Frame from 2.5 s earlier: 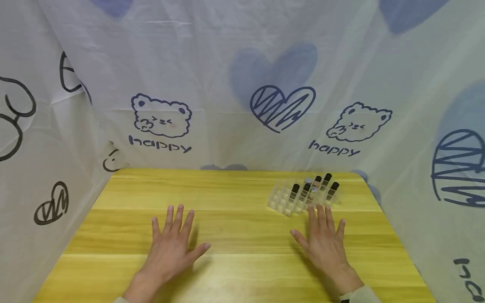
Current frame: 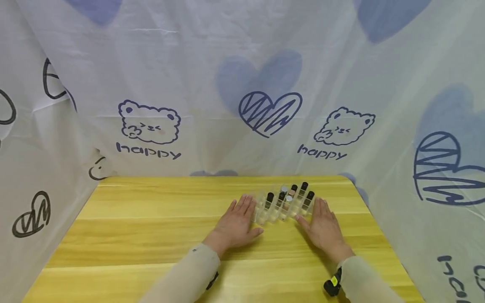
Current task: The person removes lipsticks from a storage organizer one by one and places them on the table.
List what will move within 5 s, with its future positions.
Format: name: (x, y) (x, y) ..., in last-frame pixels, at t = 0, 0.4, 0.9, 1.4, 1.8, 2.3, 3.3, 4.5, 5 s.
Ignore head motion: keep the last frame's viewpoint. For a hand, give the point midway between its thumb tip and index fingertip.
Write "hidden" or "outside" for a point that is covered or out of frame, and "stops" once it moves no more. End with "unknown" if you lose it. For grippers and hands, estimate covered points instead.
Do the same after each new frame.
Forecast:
clear plastic lipstick organizer: (283, 206) (265, 213) (237, 221) (223, 228) (219, 230) (216, 234) stops
black lipstick: (308, 200) (292, 207) (268, 217) (254, 224) (251, 228) stops
black lipstick: (303, 190) (288, 196) (265, 205) (252, 212) (249, 215) (247, 218) stops
black lipstick: (293, 189) (278, 195) (253, 205) (240, 212) (236, 215) (233, 219) stops
rose-gold capped lipstick: (291, 194) (275, 200) (250, 211) (235, 218) (231, 220) (227, 224) stops
left hand: (256, 210) (238, 215) (210, 225) (193, 232) (188, 234) (184, 234) (186, 223) (190, 226) unknown
right hand: (303, 204) (288, 213) (265, 225) (251, 236) (249, 239) (247, 243) (247, 244) (248, 225) (248, 225)

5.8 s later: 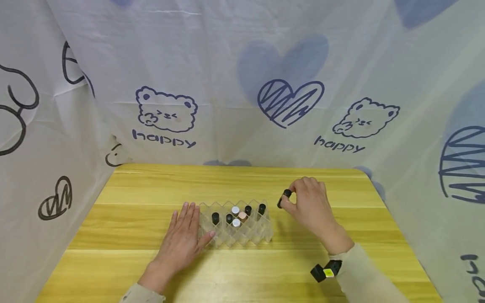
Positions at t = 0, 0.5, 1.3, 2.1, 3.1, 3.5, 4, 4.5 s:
right hand: (284, 194) (284, 198) (279, 199) (280, 199) (278, 198) (277, 197) (278, 196) (271, 196)

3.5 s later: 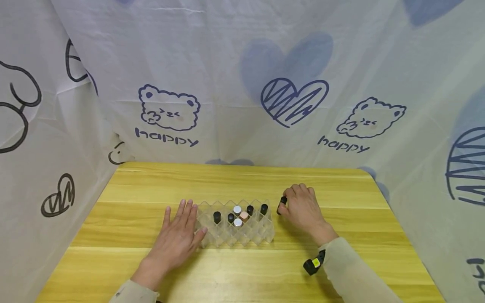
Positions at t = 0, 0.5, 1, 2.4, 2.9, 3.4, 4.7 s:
black lipstick: (264, 210) (264, 210) (264, 210) (264, 210) (263, 209) (262, 207) (270, 198)
right hand: (280, 197) (281, 196) (273, 196) (263, 204) (262, 205) (262, 204) (270, 195)

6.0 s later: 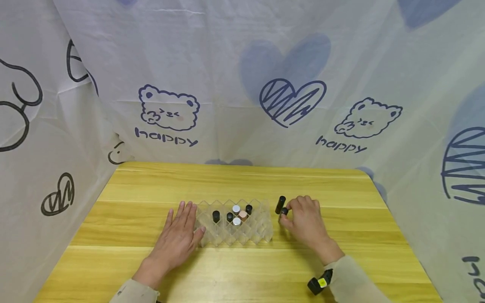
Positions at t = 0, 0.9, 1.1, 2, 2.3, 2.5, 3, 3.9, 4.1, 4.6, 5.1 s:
right hand: (282, 210) (281, 208) (281, 208) (281, 207) (282, 202) (282, 196) (261, 196) (247, 205) stops

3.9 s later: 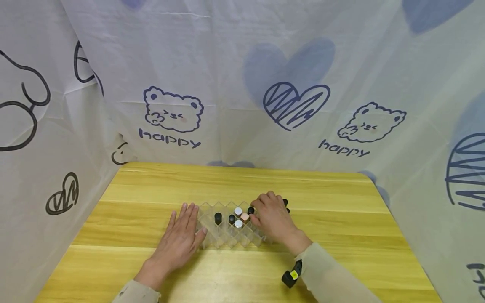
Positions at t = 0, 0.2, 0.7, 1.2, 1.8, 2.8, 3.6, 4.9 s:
black lipstick: (251, 211) (251, 211) (251, 211) (252, 210) (252, 206) (275, 210) (290, 221) (287, 225)
right hand: (249, 207) (250, 208) (250, 209) (250, 207) (252, 203) (275, 206) (288, 216) (285, 219)

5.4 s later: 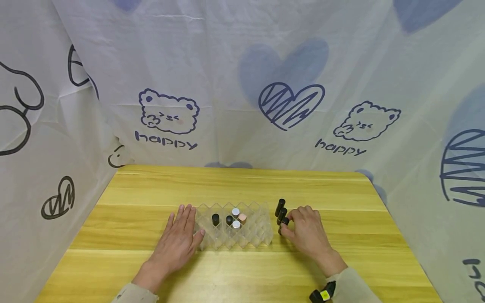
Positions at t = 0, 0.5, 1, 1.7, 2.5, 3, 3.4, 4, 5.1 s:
right hand: (282, 219) (282, 219) (282, 218) (267, 208) (246, 212) stops

